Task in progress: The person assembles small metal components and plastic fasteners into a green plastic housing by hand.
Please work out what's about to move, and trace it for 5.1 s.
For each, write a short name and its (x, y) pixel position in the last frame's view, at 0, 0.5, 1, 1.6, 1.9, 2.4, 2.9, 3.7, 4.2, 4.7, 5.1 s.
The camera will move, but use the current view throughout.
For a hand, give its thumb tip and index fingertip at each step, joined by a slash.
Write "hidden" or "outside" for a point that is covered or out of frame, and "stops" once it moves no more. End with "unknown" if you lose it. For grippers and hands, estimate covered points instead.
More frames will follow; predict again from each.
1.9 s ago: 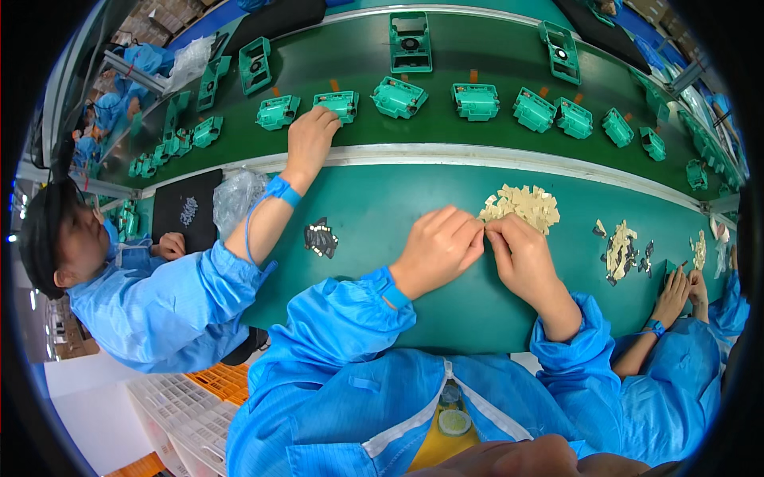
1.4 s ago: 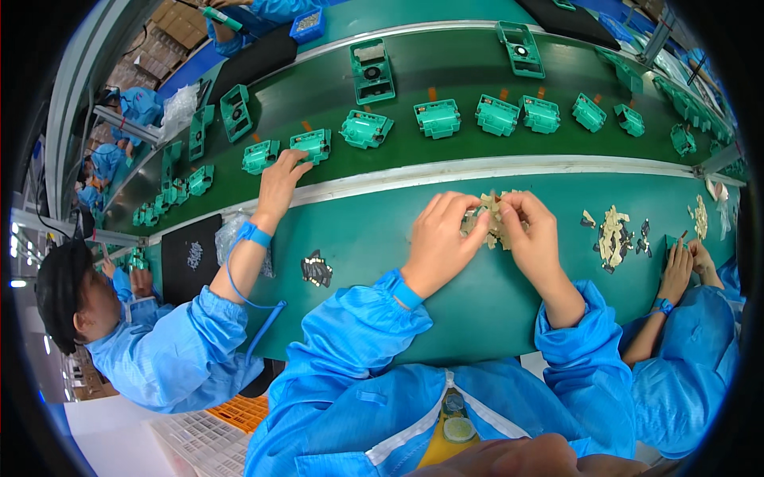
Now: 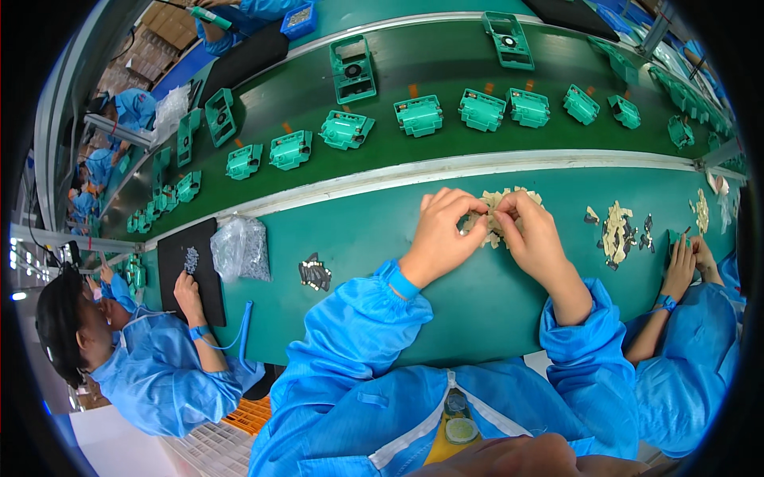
green plastic housing: (680, 131) (680, 131) (680, 131) (680, 131) (680, 131) (680, 131) (680, 131) (680, 131) (680, 131) (680, 131) (659, 106)
small black flexible circuit strip: hidden (493, 208) (498, 208) (488, 200) hidden hidden hidden (525, 218) (576, 148) hidden hidden
left hand: (481, 220)/(480, 214) (486, 216)/(485, 211) (489, 214)/(490, 209) (480, 207)/(480, 203) (485, 218)/(490, 209) (497, 221)/(509, 212) (493, 217)/(499, 208) (506, 220)/(519, 213) (506, 215)/(513, 204) (494, 174)/(498, 160) (482, 157)/(487, 145)
right hand: (500, 215)/(505, 209) (501, 213)/(503, 207) (506, 214)/(506, 207) (517, 207)/(521, 209) (509, 203)/(518, 217) (529, 201)/(533, 220) (528, 197)/(525, 203) (532, 209)/(536, 224) (584, 155)/(588, 165) (652, 96)/(662, 85) (658, 104)/(676, 99)

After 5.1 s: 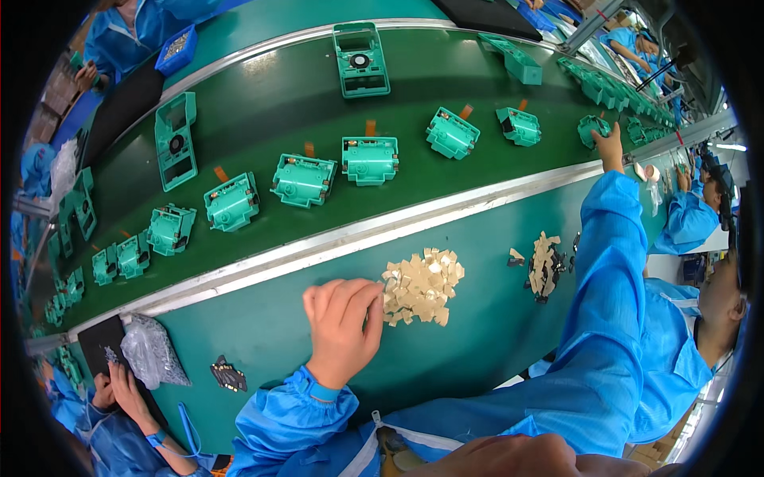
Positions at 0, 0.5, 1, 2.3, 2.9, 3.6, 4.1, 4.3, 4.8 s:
green plastic housing: (593, 130) (561, 118) (392, 355) (346, 471) (353, 469) (338, 470) (342, 464) (336, 472) (344, 453)
small black flexible circuit strip: hidden hidden hidden outside outside outside outside outside (356, 453)
left hand: (375, 299)/(380, 289) (371, 388)/(372, 384) outside outside outside outside outside outside outside
right hand: (593, 129)/(615, 119) (596, 143)/(584, 135) outside/(440, 392) outside outside outside outside outside (367, 475)/(359, 464)

